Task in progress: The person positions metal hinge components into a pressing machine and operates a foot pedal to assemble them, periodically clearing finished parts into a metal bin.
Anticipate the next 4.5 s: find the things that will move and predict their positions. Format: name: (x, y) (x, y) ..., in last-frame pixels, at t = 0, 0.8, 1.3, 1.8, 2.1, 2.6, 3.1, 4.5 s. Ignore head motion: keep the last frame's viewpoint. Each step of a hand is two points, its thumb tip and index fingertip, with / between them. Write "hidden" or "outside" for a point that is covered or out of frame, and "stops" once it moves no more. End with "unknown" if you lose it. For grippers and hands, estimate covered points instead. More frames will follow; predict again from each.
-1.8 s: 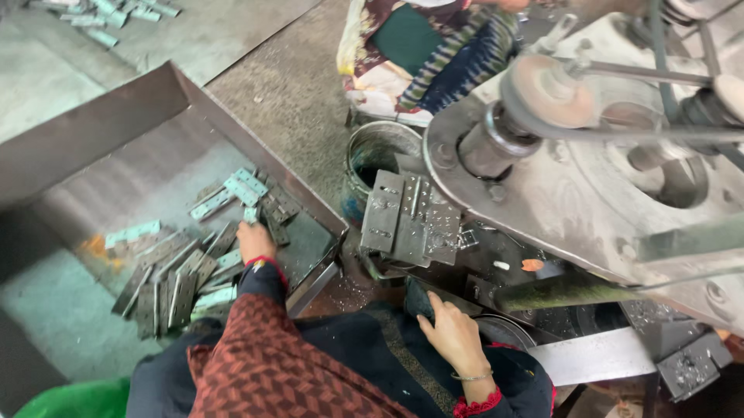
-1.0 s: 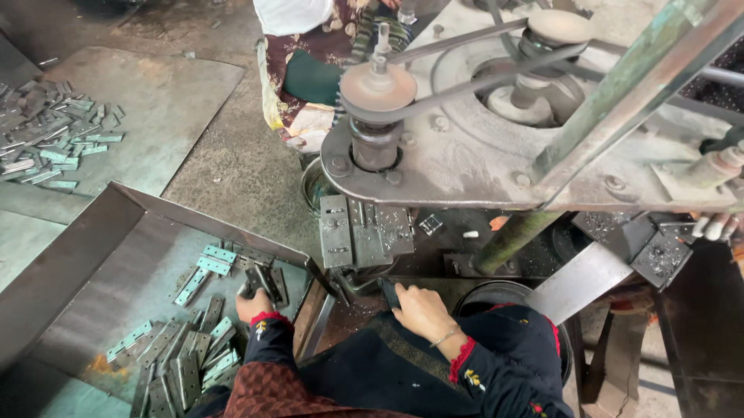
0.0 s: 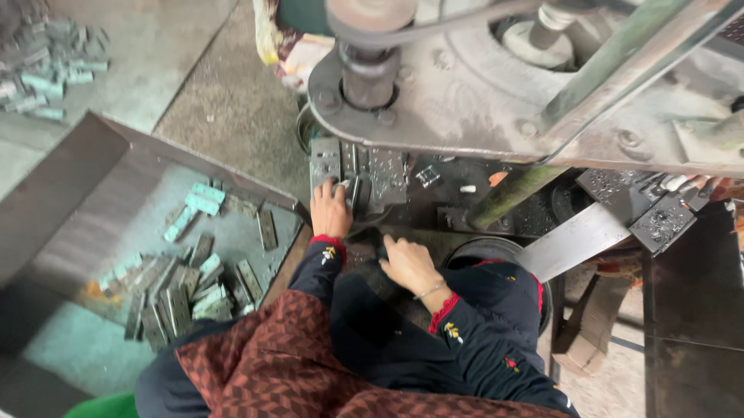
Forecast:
steel butt hinge: (355, 194) (348, 169) (350, 160) (349, 155) (349, 158) (349, 153) (351, 189) (356, 201)
black machine lever handle: (377, 244) (381, 267) (376, 261) (374, 256) (376, 254) (377, 262) (373, 247) (384, 265)
left hand: (344, 203)/(342, 186) (355, 196)/(348, 182) (353, 185)/(347, 171) (348, 176)/(344, 162) (351, 191)/(345, 178) (348, 180)/(344, 166) (345, 222)/(347, 203) (325, 203)/(313, 182)
right hand: (382, 262)/(389, 244) (394, 291)/(394, 252) (389, 283)/(390, 245) (386, 277)/(389, 245) (386, 272)/(388, 237) (390, 287)/(392, 247) (381, 267)/(382, 233) (375, 213)/(374, 197)

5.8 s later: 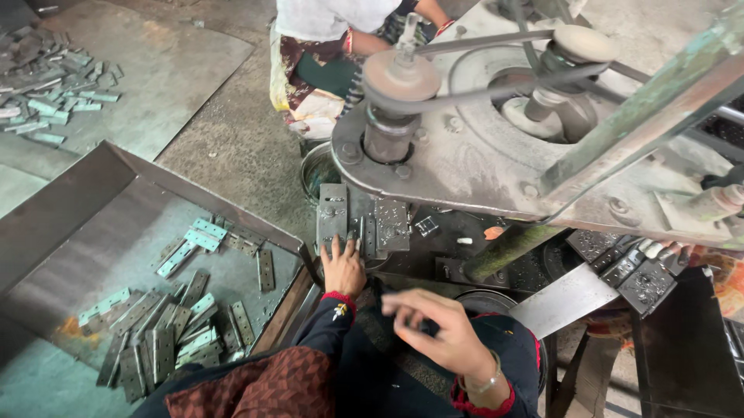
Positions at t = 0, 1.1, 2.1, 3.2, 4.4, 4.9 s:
steel butt hinge: (362, 236) (358, 228) (360, 224) (356, 222) (366, 209) (368, 209)
black machine lever handle: (401, 311) (384, 312) (383, 298) (379, 293) (384, 286) (384, 289)
left hand: (361, 261)/(355, 242) (360, 253)/(352, 240) (359, 247)/(355, 235) (355, 243)/(352, 229) (362, 235)/(358, 227) (363, 233)/(360, 220)
right hand: (400, 331)/(388, 299) (394, 336)/(397, 298) (391, 316)/(391, 284) (387, 311)/(389, 278) (388, 311)/(395, 279) (391, 313)/(397, 279)

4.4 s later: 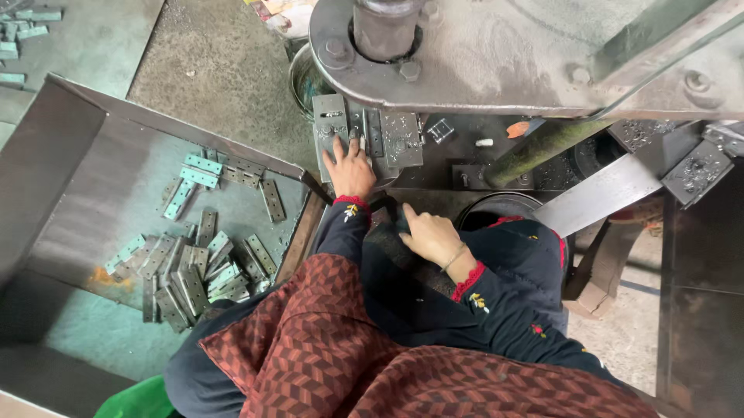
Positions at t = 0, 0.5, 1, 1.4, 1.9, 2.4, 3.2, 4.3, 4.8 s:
steel butt hinge: (365, 132) (368, 131) (369, 136) (365, 132) (368, 132) (364, 133) (276, 211) hidden hidden
black machine lever handle: (398, 217) (398, 220) (404, 233) (403, 237) (403, 237) (403, 246) (413, 229) stops
left hand: (365, 163)/(360, 154) (367, 160)/(360, 145) (366, 158)/(359, 149) (360, 159)/(357, 145) (362, 159)/(358, 142) (360, 162)/(357, 151) (295, 211)/(279, 202) (298, 220)/(282, 204) unknown
right hand: (405, 242)/(409, 207) (409, 243)/(411, 206) (413, 252)/(415, 216) (413, 255)/(414, 220) (411, 254)/(413, 219) (412, 268)/(413, 233) (411, 260)/(410, 228) (411, 263)/(410, 235) (408, 261)/(407, 237)

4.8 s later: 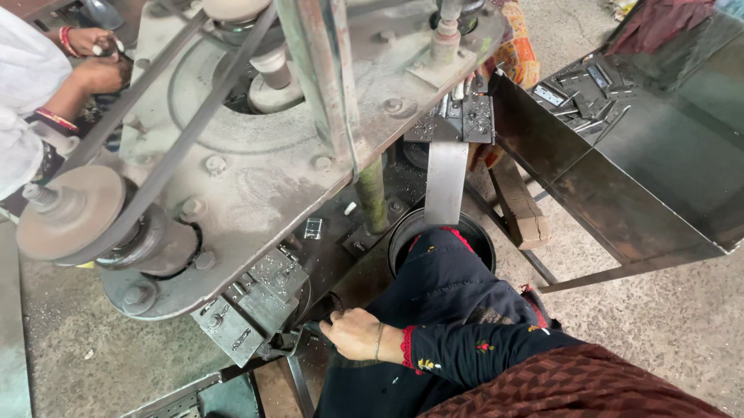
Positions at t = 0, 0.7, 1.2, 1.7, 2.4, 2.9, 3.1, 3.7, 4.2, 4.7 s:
steel butt hinge: hidden hidden (313, 333) (385, 257) (324, 227) (326, 324) (330, 329) (301, 320) (256, 317) (267, 294)
black machine lever handle: (327, 316) (328, 314) (336, 318) (336, 318) (336, 318) (336, 318) (336, 318) (336, 318) (336, 318) (307, 320)
right hand: (342, 344)/(326, 327) (336, 358)/(316, 330) (350, 344)/(328, 309) (387, 292)/(373, 257) (339, 252)/(327, 230) (353, 345)/(337, 322) (354, 334)/(340, 322) (324, 307)/(316, 311) (282, 301)/(279, 283) (296, 333)/(294, 324)

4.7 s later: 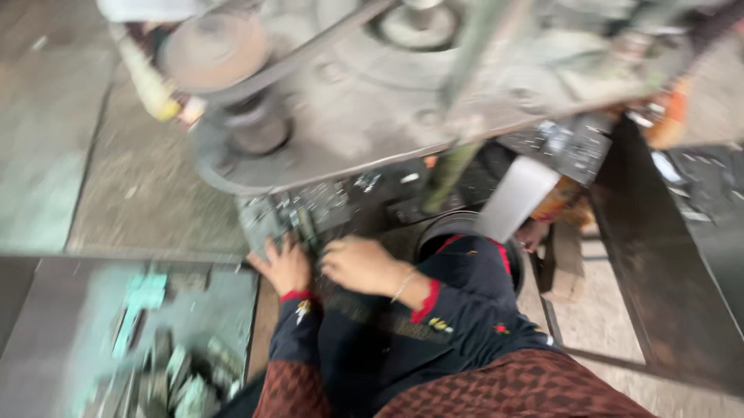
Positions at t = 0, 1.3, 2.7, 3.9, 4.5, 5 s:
steel butt hinge: (305, 226) (293, 219) (296, 207) (291, 208) (287, 212) (276, 209)
black machine lever handle: (335, 265) (329, 263) (382, 266) (346, 266) (343, 269) (337, 275)
left hand: (300, 249)/(295, 240) (292, 252)/(285, 230) (284, 254)/(282, 231) (286, 237)/(284, 227) (286, 235)/(281, 221) (285, 233)/(276, 218)
right hand: (326, 270)/(327, 263) (329, 274)/(331, 273) (307, 262)/(295, 238) (355, 285)/(352, 272) (359, 286)/(349, 261) (356, 291)/(346, 264)

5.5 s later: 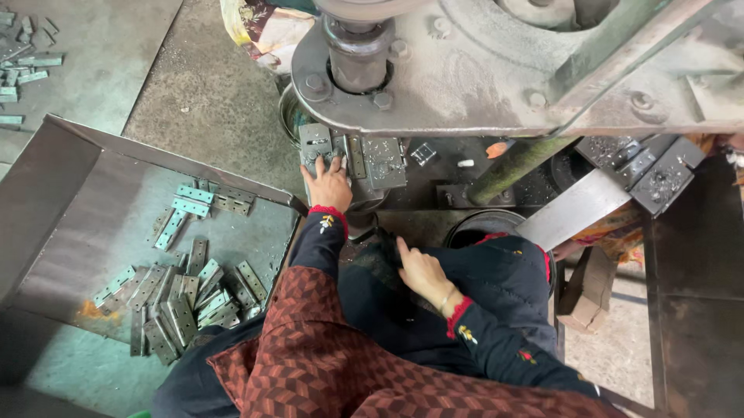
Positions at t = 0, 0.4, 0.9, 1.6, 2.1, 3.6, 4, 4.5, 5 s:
steel butt hinge: (349, 157) (350, 154) (351, 154) (349, 141) (345, 143) (364, 188) (363, 195) (379, 185) (351, 182)
black machine lever handle: (392, 250) (387, 242) (382, 232) (391, 246) (390, 248) (399, 231) (397, 225) (402, 242) (402, 242)
left hand: (342, 179)/(341, 167) (341, 176)/(342, 162) (341, 176)/(343, 161) (337, 160)/(338, 147) (335, 158)/(336, 149) (358, 219)/(355, 190) (355, 212)/(355, 197) (346, 194)/(345, 186) (344, 203)/(336, 184)
right hand: (402, 271)/(402, 236) (399, 263)/(396, 228) (397, 255)/(394, 221) (399, 266)/(397, 232) (402, 266)/(399, 232) (406, 256)/(402, 229) (403, 254)/(401, 224) (395, 193)/(398, 176) (367, 207)/(361, 189)

